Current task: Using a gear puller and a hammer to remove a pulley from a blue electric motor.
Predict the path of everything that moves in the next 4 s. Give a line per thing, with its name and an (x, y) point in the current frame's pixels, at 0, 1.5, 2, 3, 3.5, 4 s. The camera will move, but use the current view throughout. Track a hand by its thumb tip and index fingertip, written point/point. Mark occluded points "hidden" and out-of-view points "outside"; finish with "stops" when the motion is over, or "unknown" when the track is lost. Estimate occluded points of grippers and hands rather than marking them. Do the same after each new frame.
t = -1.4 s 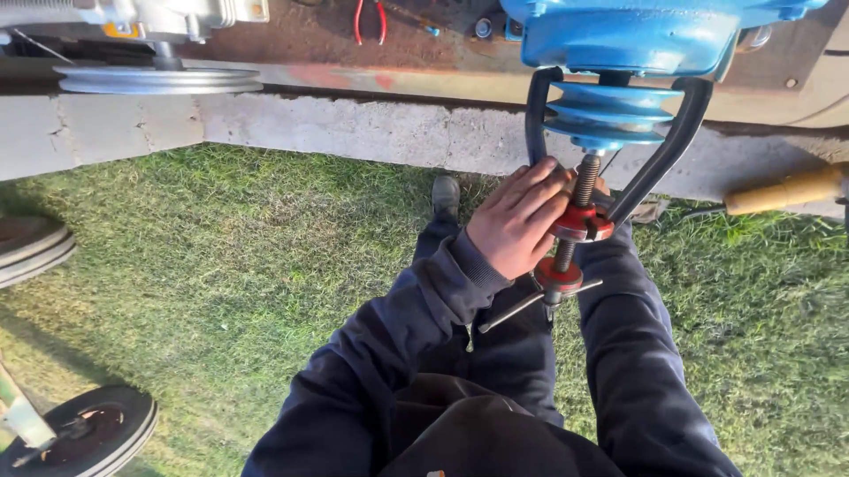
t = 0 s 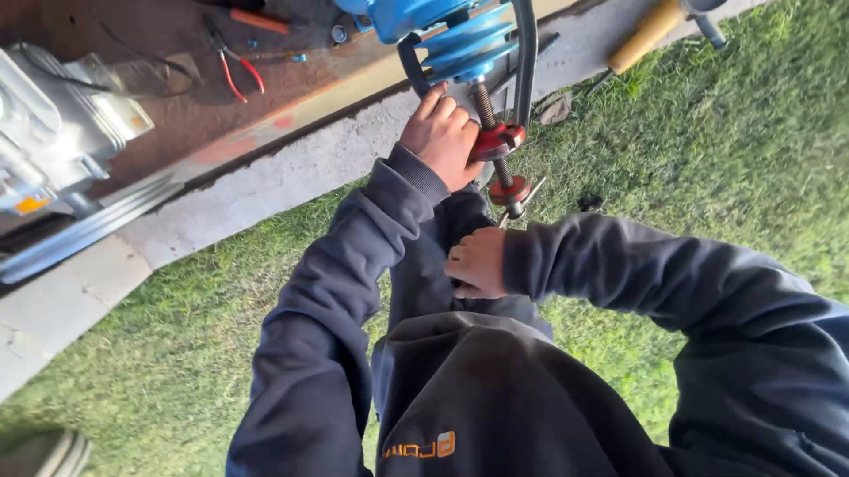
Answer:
red and steel gear puller: (496, 142) (524, 156) (518, 167) (558, 173) (575, 188) (593, 183)
left hand: (480, 160)/(469, 133) (511, 189)/(476, 156) (504, 183)/(483, 155) (504, 170)/(556, 138) (510, 197)/(558, 143) unknown
right hand: (461, 298)/(460, 274) (547, 268)/(544, 219) (553, 272)/(532, 222) (554, 279)/(553, 232) (598, 266)/(587, 233) (586, 268)/(572, 217)

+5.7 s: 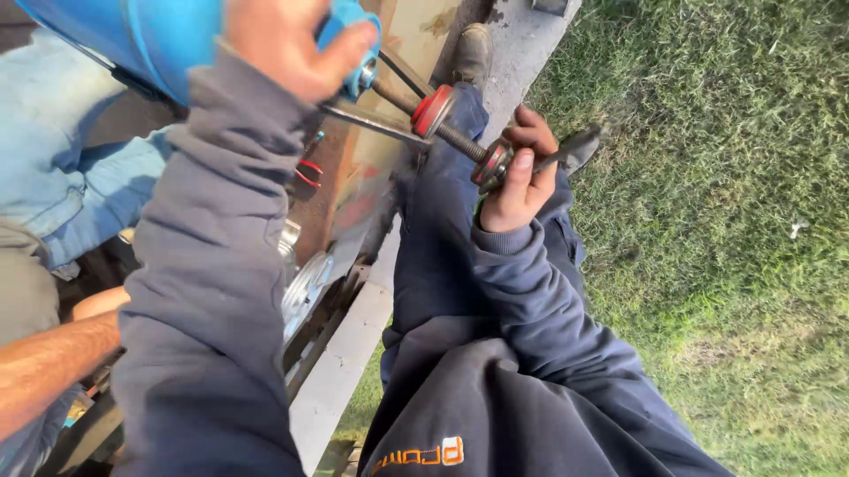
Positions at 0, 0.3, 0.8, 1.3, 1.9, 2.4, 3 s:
red and steel gear puller: (432, 114) (432, 115) (446, 130) (442, 120) (442, 124) (441, 129) (445, 136)
right hand: (530, 147)/(521, 130) (537, 140)/(505, 131) (554, 131)/(522, 131) (559, 127)/(523, 125) (556, 113)/(532, 121) (551, 107)/(526, 118) (558, 130)/(529, 137)

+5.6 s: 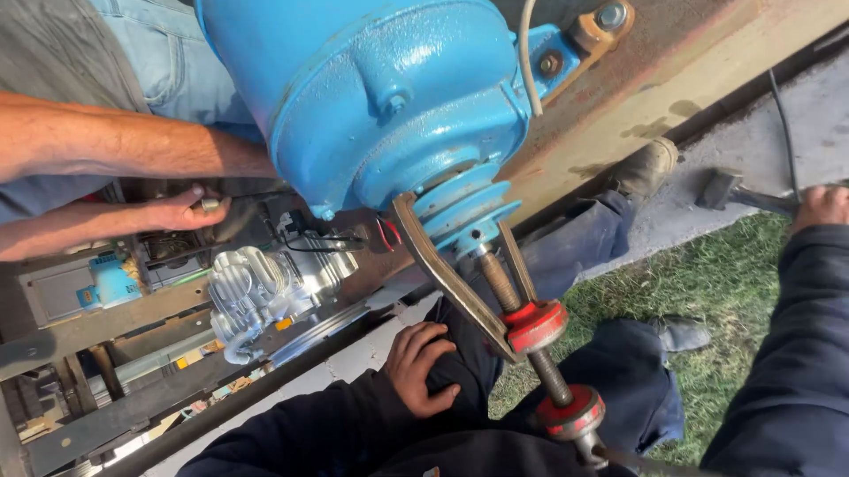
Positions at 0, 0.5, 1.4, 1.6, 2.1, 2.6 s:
red and steel gear puller: (533, 326) (533, 326) (483, 216) stops
small sledge hammer: hidden (595, 380) outside (527, 356) (547, 383) (576, 428)
left hand: (453, 386)/(446, 346) (409, 350)/(417, 333) (450, 257)/(507, 230) (445, 259)/(499, 225) (449, 252)/(488, 226) (451, 251)/(502, 223)

